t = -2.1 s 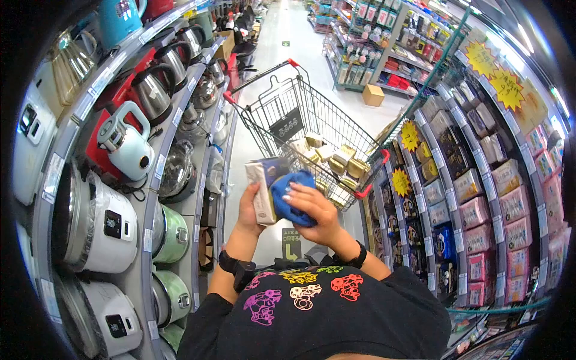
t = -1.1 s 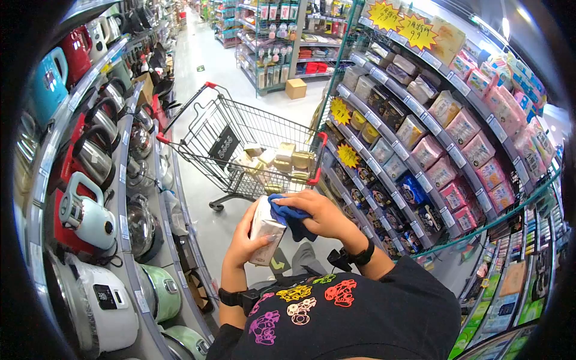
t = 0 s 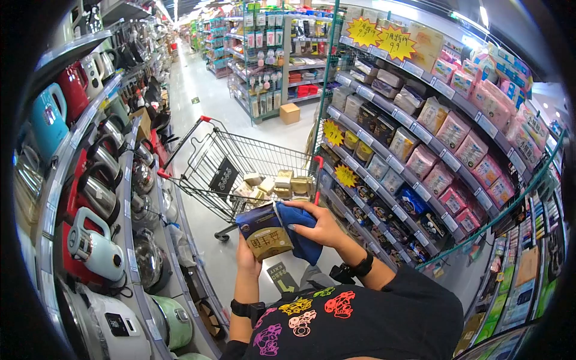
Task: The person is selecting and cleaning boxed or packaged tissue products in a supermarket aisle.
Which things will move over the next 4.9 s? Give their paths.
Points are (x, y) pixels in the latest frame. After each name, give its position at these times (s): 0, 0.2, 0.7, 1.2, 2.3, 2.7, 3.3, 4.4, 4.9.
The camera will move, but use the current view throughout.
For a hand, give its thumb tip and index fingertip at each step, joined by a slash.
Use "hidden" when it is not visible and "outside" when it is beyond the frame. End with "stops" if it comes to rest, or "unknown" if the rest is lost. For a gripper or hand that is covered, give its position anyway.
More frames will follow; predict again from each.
blue cleaning cloth: (301, 229) (298, 224) (292, 234) (283, 236) (238, 221) (252, 223) (298, 197) (360, 138) (395, 110)
navy and gold tissue pack: (265, 231) (270, 227) (255, 231) (243, 228) (264, 240) (281, 224) (324, 163) (379, 122) (413, 96)
left hand: (238, 230)/(258, 219) (255, 229)/(266, 221) (260, 245)/(254, 225) (243, 238)/(242, 227) (244, 240)/(245, 235) (248, 227)/(249, 235) (294, 179)/(290, 194) (364, 129)/(370, 115) (396, 94)/(400, 84)
right hand: (294, 229)/(288, 206) (290, 225)/(286, 201) (284, 224)/(280, 208) (281, 236)/(277, 222) (269, 239)/(269, 220) (283, 217)/(286, 208) (335, 150)/(335, 147) (382, 122)/(398, 119) (421, 93)/(416, 98)

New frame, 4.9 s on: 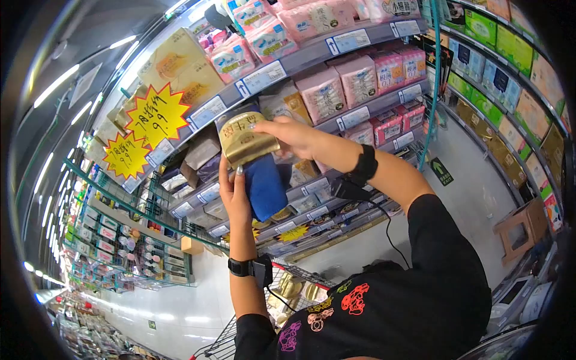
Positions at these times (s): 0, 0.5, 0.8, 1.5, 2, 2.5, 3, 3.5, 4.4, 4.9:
blue cleaning cloth: (265, 186) (274, 170) (272, 162) (284, 237) (317, 300) (336, 304) (326, 291) (329, 295) (289, 284) (280, 265)
navy and gold tissue pack: (247, 135) (240, 128) (235, 121) stops
gold, navy and white tissue pack: hidden hidden hidden hidden (288, 292) (288, 292) (284, 292) (287, 292) (239, 313) (256, 290)
left hand: (240, 172)/(224, 153) (258, 163)/(222, 147) (262, 152)/(228, 131) (280, 234)/(270, 232) (304, 302)/(311, 298) (320, 304)/(325, 304) (308, 291)/(303, 296) (315, 293)/(311, 295) (279, 303)/(262, 298) (276, 289)/(269, 284)
right hand: (255, 127)/(257, 138) (256, 114)/(253, 123) (259, 110)/(254, 112) (292, 254)/(275, 233) (317, 299)/(303, 296) (325, 305)/(317, 298) (318, 293)/(314, 277) (318, 296)/(315, 282) (282, 271)/(275, 283) (288, 259)/(269, 252)

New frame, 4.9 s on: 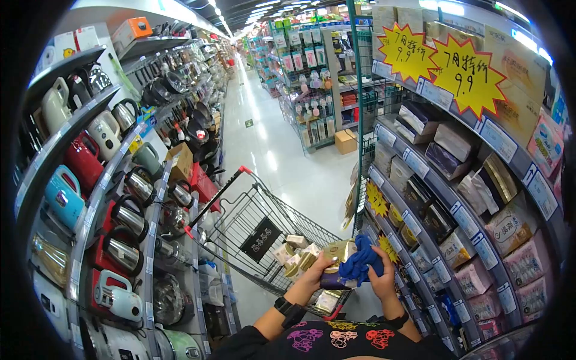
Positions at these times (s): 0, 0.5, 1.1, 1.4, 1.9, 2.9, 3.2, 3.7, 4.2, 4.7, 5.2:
blue cleaning cloth: (362, 261) (368, 278) (386, 279) (382, 267) (392, 252) (359, 257) (335, 228) (327, 253) (282, 233) (297, 265) (310, 285)
gold, navy and white tissue pack: (337, 264) (358, 256) (365, 274) (358, 277) (367, 270) (370, 246) (338, 237) (334, 220) (233, 209) (252, 203) (337, 247)
left hand: (333, 259)/(337, 248) (347, 253)/(336, 233) (352, 256)/(370, 252) (347, 259)/(365, 259) (364, 259)/(365, 250) (349, 246)/(348, 259) (311, 207)/(320, 225) (326, 227)/(326, 244) (280, 209)/(289, 216) (306, 232)/(315, 237) (334, 280)/(332, 284)
right hand: (369, 268)/(373, 248) (367, 283)/(376, 262) (385, 283)/(388, 259) (375, 267)/(387, 249) (376, 275)/(387, 252) (378, 265)/(394, 251) (357, 260)/(376, 243) (357, 248)/(383, 237) (293, 252)/(287, 230) (291, 251)/(305, 224) (348, 271)/(377, 254)

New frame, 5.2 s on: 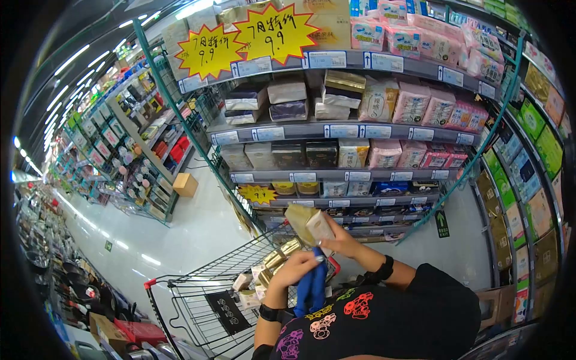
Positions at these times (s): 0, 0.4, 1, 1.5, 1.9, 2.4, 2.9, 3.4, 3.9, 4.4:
blue cleaning cloth: (311, 284) (325, 265) (284, 218) (304, 169) (314, 150) (310, 137) (283, 201) (311, 285) (308, 293) (300, 298)
gold, navy and white tissue pack: (311, 225) (308, 208) (278, 150) (291, 92) (294, 85) (292, 78) hidden hidden hidden hidden
gold and white tissue pack: hidden hidden hidden (301, 292) (301, 292) (301, 292) (301, 292) (301, 292) (301, 292) (288, 296)
left hand: (318, 260)/(320, 265) (327, 248)/(300, 214) (273, 176)/(264, 155) (291, 142)/(267, 110) (303, 125)/(284, 94) (303, 111)/(281, 81) (266, 181)/(271, 177) (290, 295)/(290, 300) (297, 301)/(295, 307) (286, 296)/(288, 297)
right hand: (317, 244)/(315, 213) (316, 231)/(318, 192) (302, 175)/(291, 147) (299, 108)/(302, 85) (302, 93)/(319, 72) (301, 90)/(311, 80) (285, 210)/(276, 178) (306, 283)/(308, 274) (304, 292)/(310, 291) (297, 293)/(302, 292)

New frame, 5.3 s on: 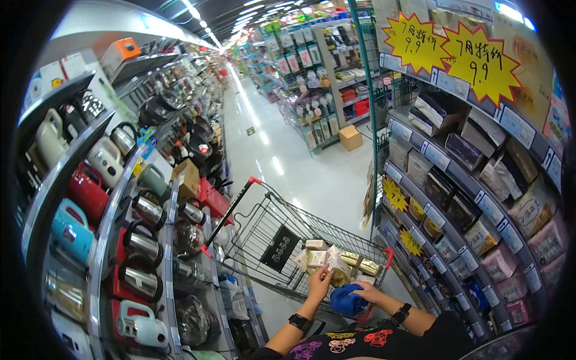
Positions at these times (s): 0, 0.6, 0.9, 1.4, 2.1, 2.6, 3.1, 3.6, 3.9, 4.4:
blue cleaning cloth: (347, 300) (366, 298) (362, 338) outside outside outside outside outside outside outside
gold and white tissue pack: (337, 268) (339, 301) (339, 349) outside outside outside outside outside outside outside
left hand: (331, 272)/(329, 270) (327, 310)/(325, 309) outside/(334, 347) outside outside outside outside outside outside outside
right hand: (351, 292)/(348, 286) (367, 295)/(367, 282) (358, 327)/(349, 323) outside outside outside outside outside outside outside

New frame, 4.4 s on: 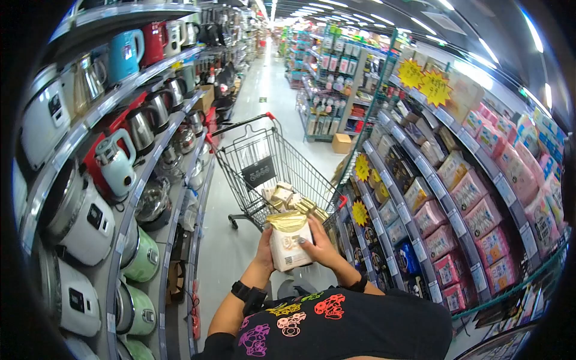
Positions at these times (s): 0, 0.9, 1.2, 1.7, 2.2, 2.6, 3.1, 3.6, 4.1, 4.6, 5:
blue cleaning cloth: (309, 234) (278, 236) (295, 216) (316, 181) (356, 201) (335, 221) (374, 201) (424, 196) (441, 188) (452, 185) (454, 190)
gold and white tissue pack: (291, 240) (301, 230) (315, 216) (339, 161) (386, 193) (367, 202) (407, 190) (463, 171) (470, 165) (474, 162) (475, 166)
left hand: (267, 225)/(291, 221) (269, 226)/(278, 228) (282, 207)/(289, 210) (307, 169)/(313, 173) (361, 188)/(362, 195) (352, 221)/(359, 224) (393, 189)/(400, 195) (434, 184)/(445, 166) (445, 180)/(456, 161) (457, 179)/(468, 161) (457, 183)/(467, 163)
right hand: (299, 242)/(305, 218) (296, 244)/(310, 216) (312, 223)/(324, 198) (334, 173)/(343, 153) (382, 194)/(402, 190) (368, 204)/(385, 203) (392, 201)/(414, 187) (450, 181)/(466, 171) (463, 178)/(478, 179) (470, 181)/(482, 177) (470, 186)/(483, 179)

